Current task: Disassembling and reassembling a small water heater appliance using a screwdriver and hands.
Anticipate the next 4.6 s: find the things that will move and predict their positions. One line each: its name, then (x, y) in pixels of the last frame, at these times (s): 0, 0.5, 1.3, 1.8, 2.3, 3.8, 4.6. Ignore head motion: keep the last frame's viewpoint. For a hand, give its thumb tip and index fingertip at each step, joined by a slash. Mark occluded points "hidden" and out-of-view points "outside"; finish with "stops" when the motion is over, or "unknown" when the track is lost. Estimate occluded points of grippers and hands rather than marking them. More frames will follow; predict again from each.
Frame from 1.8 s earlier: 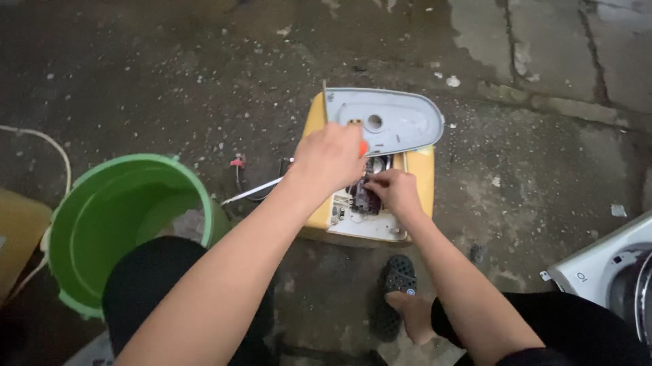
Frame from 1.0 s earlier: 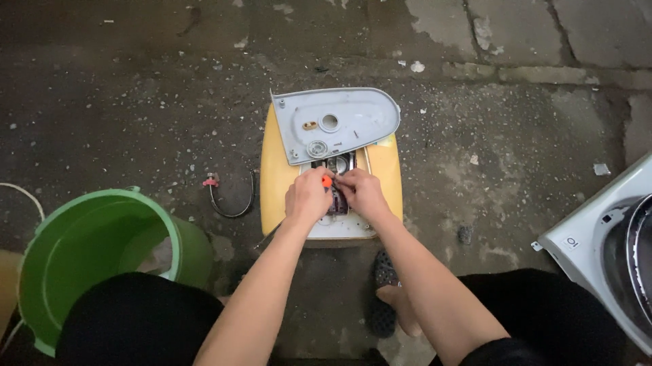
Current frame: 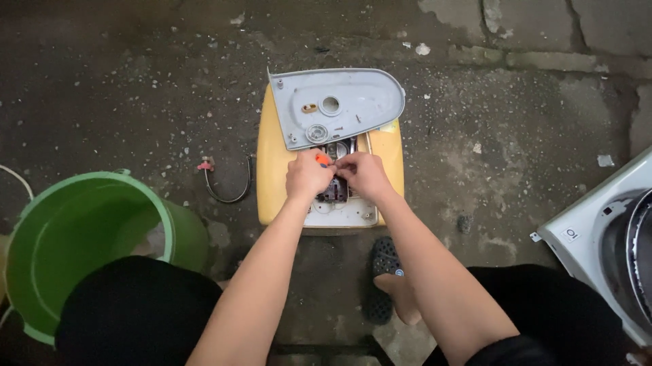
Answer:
orange and blue screwdriver: (314, 169) (317, 162) (335, 174) (327, 197) (329, 177) (282, 182) (282, 184)
left hand: (333, 168)/(331, 163) (332, 165)/(324, 157) (361, 168)/(351, 172) (338, 200)/(333, 212) (339, 164)/(332, 182) (290, 168)/(292, 188) (290, 168)/(291, 189)
right hand: (338, 173)/(335, 165) (336, 176)/(340, 164) (342, 176)/(342, 161) (341, 174)/(344, 155) (336, 179)/(341, 157) (336, 172)/(334, 164) (335, 174)/(338, 164)

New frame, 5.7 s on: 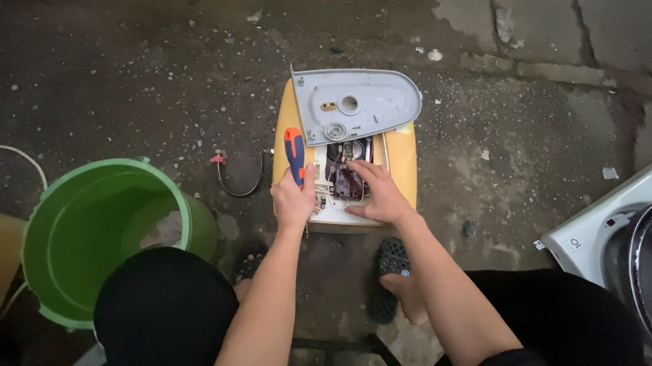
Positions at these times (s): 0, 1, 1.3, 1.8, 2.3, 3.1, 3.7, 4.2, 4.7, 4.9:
right hand: (347, 214)/(347, 163) (350, 213)/(355, 153) (349, 211)/(354, 156) (348, 205)/(355, 158) (348, 204)/(354, 159) (348, 207)/(330, 157) (346, 205)/(330, 166) (344, 203)/(331, 169) (348, 202)/(340, 178) (346, 202)/(333, 173)

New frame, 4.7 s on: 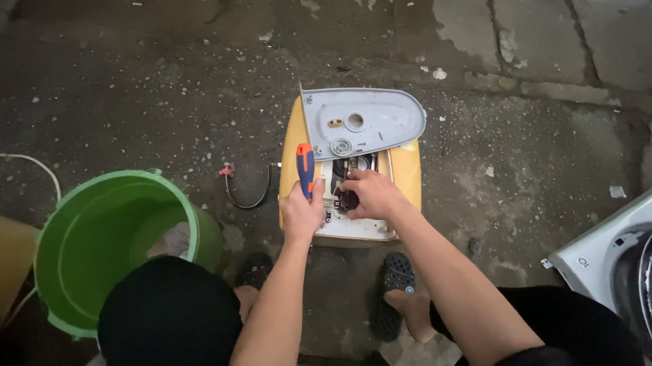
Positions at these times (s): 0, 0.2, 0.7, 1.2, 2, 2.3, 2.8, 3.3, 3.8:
right hand: (352, 216)/(345, 192) (350, 215)/(338, 186) (349, 217)/(334, 187) (349, 218)/(336, 191) (350, 218)/(333, 185) (348, 217)/(347, 171) (358, 193)/(360, 178) (358, 195)/(356, 179) (360, 190)/(356, 184)

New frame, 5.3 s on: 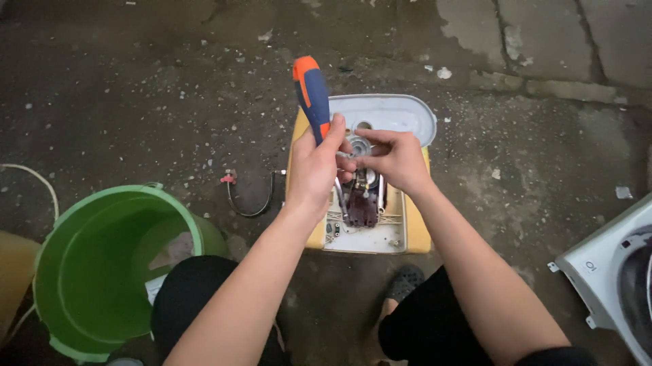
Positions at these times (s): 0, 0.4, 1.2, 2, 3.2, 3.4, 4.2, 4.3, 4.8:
orange and blue screwdriver: (323, 136) (336, 160) (326, 163) (296, 136) (322, 124) (319, 122) (372, 155) (369, 152) (352, 147)
gray and tan cover panel: (373, 122) (373, 122) (373, 122) (371, 128) (375, 140) stops
round gray knob: (356, 146) (372, 164) (362, 156) (327, 116) (351, 110) (348, 108) (393, 157) (391, 152) (378, 145)
left hand: (340, 116)/(347, 138) (364, 146)/(361, 154) (362, 157)/(346, 144) (315, 113)/(318, 124) (343, 104)/(341, 112) (340, 101)/(339, 110) (390, 151)/(378, 144) (392, 150)/(381, 146) (379, 143)/(370, 145)
right hand: (356, 166)/(362, 133) (378, 170)/(376, 128) (370, 162)/(375, 132) (390, 157)/(388, 145) (383, 168)/(373, 156) (388, 155)/(378, 137) (415, 118)/(386, 141) (384, 132)/(381, 142) (355, 161)/(359, 158)

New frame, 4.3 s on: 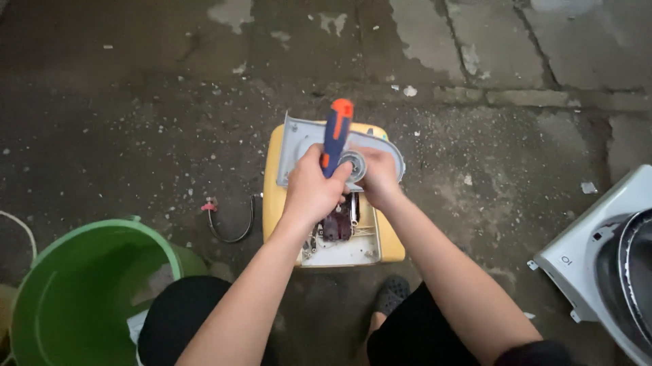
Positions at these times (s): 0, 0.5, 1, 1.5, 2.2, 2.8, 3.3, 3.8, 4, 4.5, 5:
orange and blue screwdriver: (328, 168) (310, 165) (310, 165) (312, 164) (306, 157) (270, 150) (263, 147) (259, 147) (252, 151) (308, 211) (290, 207)
gray and tan cover panel: (339, 156) (339, 156) (339, 156) (339, 156) (339, 156) (341, 166) (339, 166) (343, 162) (343, 152) (345, 200) (359, 166)
round gray knob: (350, 167) (336, 161) (336, 161) (337, 161) (332, 154) (290, 142) (285, 154) (283, 159) (271, 164) hidden hidden
left hand: (348, 165)/(339, 162) (334, 159)/(327, 162) (336, 158)/(331, 162) (335, 157)/(331, 161) (329, 149)/(323, 155) (289, 131)/(285, 135) (286, 142)/(278, 127) (283, 144)/(276, 131) (276, 136)/(269, 128) (332, 231)/(329, 201) (323, 212)/(308, 210)
right hand: (347, 150)/(345, 158) (325, 178)/(329, 176) (328, 189)/(332, 184) (328, 196)/(329, 187) (353, 151)/(354, 141) (342, 159)/(338, 163) (338, 182)/(357, 179) (353, 199)/(355, 195) (356, 181)/(357, 172) (381, 201)/(388, 200) (409, 195)/(423, 174)

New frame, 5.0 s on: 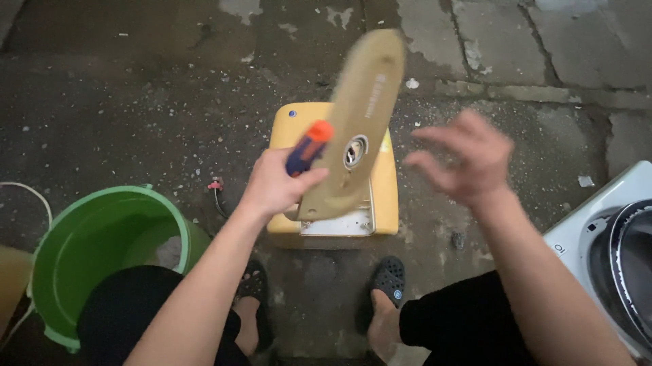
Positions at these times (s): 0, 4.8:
right hand: (402, 157)/(415, 138) (358, 329)/(361, 332)

